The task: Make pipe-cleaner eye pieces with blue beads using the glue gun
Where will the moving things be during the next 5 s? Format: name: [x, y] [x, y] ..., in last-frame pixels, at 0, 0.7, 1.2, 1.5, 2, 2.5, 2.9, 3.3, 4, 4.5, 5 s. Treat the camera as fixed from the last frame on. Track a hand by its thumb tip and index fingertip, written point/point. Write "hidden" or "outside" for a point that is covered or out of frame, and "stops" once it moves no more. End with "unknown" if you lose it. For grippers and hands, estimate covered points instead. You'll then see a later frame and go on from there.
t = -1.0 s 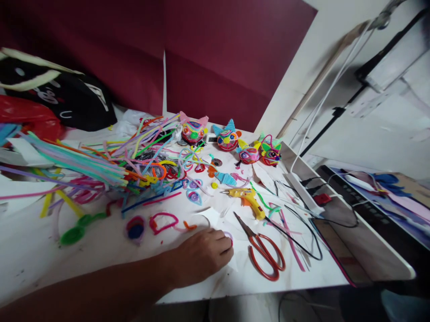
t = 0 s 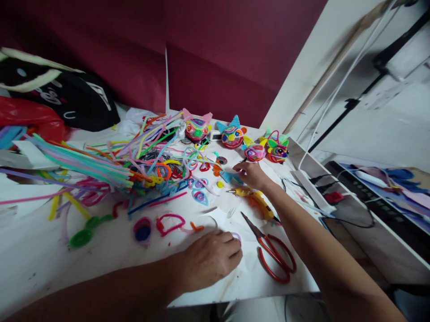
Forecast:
yellow hot glue gun: [256, 199] [256, 199] [256, 199] [256, 199] [256, 199] [256, 199] [256, 199] [256, 199] [256, 199] [259, 195] [294, 201]
lavender pipe-cleaner eye piece with blue center: [236, 240] [236, 240] [236, 240] [238, 244] stops
left hand: [234, 259]/[236, 257] [236, 259]/[241, 253] [238, 257]/[243, 253] [237, 257]/[237, 254] [239, 248]/[241, 243] [242, 252]/[245, 245] [244, 254]/[245, 247] [241, 254]/[246, 247] [241, 252]/[244, 249] stops
right hand: [233, 174]/[232, 170] [233, 175]/[225, 171] [260, 228]/[249, 227] [253, 263]/[243, 248] [249, 262]/[241, 247] [251, 261]/[243, 251] [251, 261]/[243, 253] [270, 258]/[261, 248] [280, 232]/[273, 227] [261, 204]/[265, 202] [302, 221]/[300, 215]

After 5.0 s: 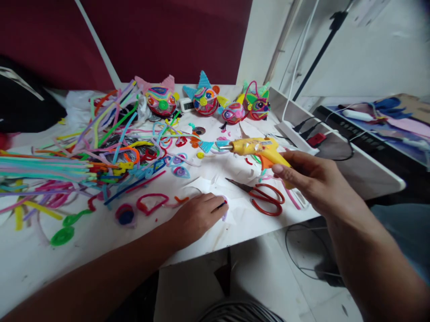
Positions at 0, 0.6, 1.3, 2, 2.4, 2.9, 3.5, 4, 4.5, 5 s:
yellow hot glue gun: [262, 149] [281, 181] [270, 194] [262, 199] [261, 200] [260, 200] [260, 200] [260, 200] stops
right hand: [271, 167]/[273, 163] [283, 203]/[291, 195] [273, 216]/[281, 208] [268, 218]/[274, 211] [268, 219]/[271, 213] [269, 222]/[272, 218] [267, 224]/[274, 222] [268, 223]/[274, 222] [269, 223]/[273, 217] [268, 222]/[272, 216]

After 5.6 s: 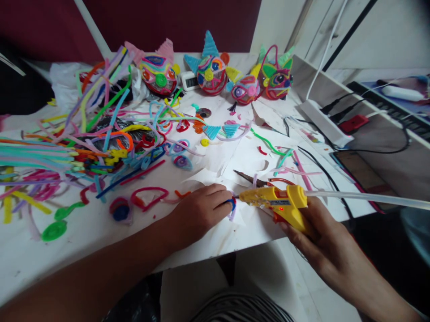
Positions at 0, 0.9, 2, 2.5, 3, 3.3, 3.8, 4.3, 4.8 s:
yellow hot glue gun: [281, 200] [280, 194] [268, 185] [275, 186] [296, 191] [300, 189] [308, 197] [305, 227] [279, 243]
left hand: [230, 209]/[233, 207] [228, 207]/[229, 206] [227, 206]/[229, 206] [226, 205]/[229, 206] [226, 207]/[226, 208] [226, 209]/[225, 208] [222, 205]/[225, 206] [220, 196]/[225, 196] [222, 200]/[227, 197]
right hand: [284, 228]/[289, 220] [287, 221]/[285, 201] [274, 204]/[270, 182] [280, 208]/[276, 183] [299, 214]/[303, 213] [306, 214]/[307, 213] [303, 225]/[311, 203] [299, 251]/[294, 230] [281, 263]/[275, 243]

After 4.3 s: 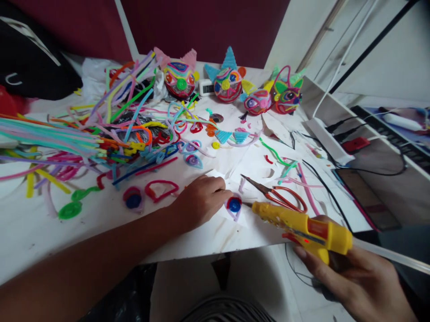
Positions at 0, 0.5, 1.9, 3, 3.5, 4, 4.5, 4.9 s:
yellow hot glue gun: [308, 232] [281, 245] [264, 246] [262, 248] [280, 247] [304, 186] [278, 174] [277, 173]
right hand: [300, 253]/[297, 233] [281, 264]/[277, 245] [273, 264]/[265, 238] [273, 259]/[259, 240] [280, 265]/[276, 241] [298, 204]/[311, 201] [284, 179]/[286, 173] [251, 213]/[242, 205]

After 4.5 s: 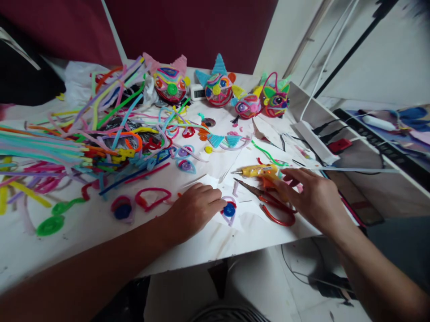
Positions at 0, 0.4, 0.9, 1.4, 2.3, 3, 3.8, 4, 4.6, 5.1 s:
left hand: [223, 205]/[225, 207] [224, 208]/[226, 206] [225, 209]/[225, 207] [225, 209]/[225, 207] [224, 209]/[222, 212] [226, 213]/[222, 215] stops
right hand: [276, 181]/[277, 175] [245, 217]/[236, 209] [245, 219]/[234, 209] [245, 220]/[233, 208] [240, 222]/[231, 210] [237, 220]/[231, 222] [235, 225]/[226, 219] [235, 227]/[228, 223] [238, 228]/[229, 216] [241, 231]/[232, 213]

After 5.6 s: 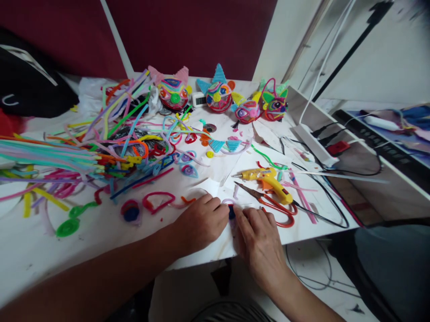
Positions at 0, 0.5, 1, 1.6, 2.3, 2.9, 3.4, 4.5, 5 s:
left hand: [227, 217]/[224, 218] [227, 215]/[224, 216] [223, 215]/[225, 213] [221, 214]/[226, 211] [231, 215]/[231, 210] [230, 211]/[230, 209] [229, 213]/[231, 208] [226, 210]/[232, 205] [229, 216]/[238, 205]
right hand: [240, 224]/[234, 206] [236, 221]/[230, 209] [235, 223]/[229, 210] [235, 222]/[229, 215] [232, 222]/[231, 217] [234, 224]/[231, 210] [237, 226]/[234, 211] [260, 232]/[253, 225] [267, 229]/[261, 221]

